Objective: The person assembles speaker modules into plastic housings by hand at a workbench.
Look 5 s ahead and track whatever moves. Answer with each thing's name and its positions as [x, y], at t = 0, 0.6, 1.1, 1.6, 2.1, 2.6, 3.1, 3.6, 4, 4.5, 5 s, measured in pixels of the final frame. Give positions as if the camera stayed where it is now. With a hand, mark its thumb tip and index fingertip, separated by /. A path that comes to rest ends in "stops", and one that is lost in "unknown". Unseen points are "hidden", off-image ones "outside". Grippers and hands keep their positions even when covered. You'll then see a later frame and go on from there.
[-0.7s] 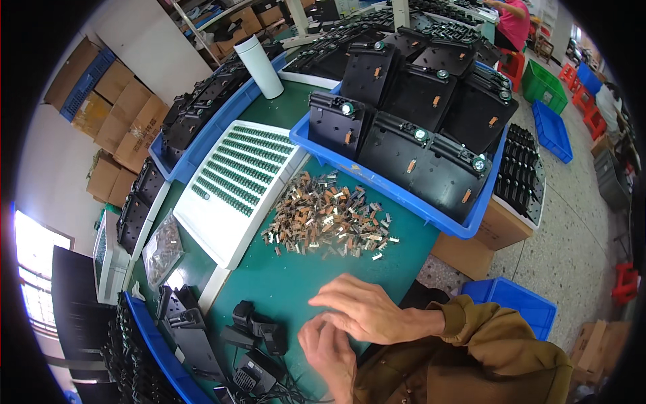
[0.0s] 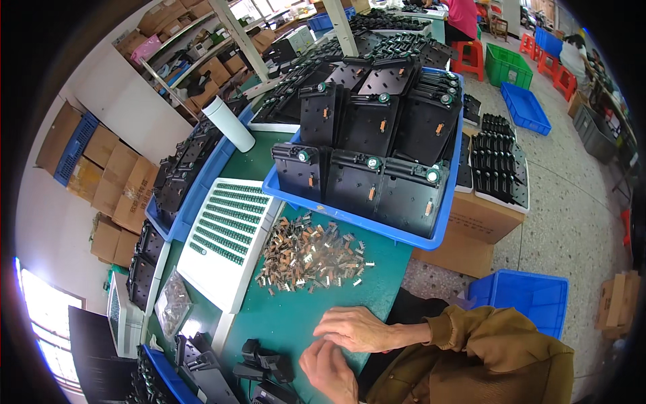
left hand: [337, 350]/[332, 344] [335, 350]/[327, 344] [329, 352]/[321, 344] [330, 349]/[321, 344] [334, 347]/[326, 341] [313, 353]/[305, 347] [323, 352]/[318, 345] stops

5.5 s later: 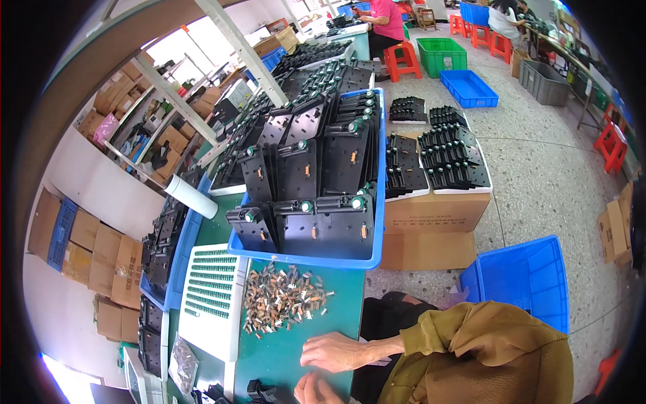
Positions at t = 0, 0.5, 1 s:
left hand: [318, 381]/[313, 375] outside unknown
right hand: [312, 367]/[308, 364] [315, 354]/[306, 354] unknown

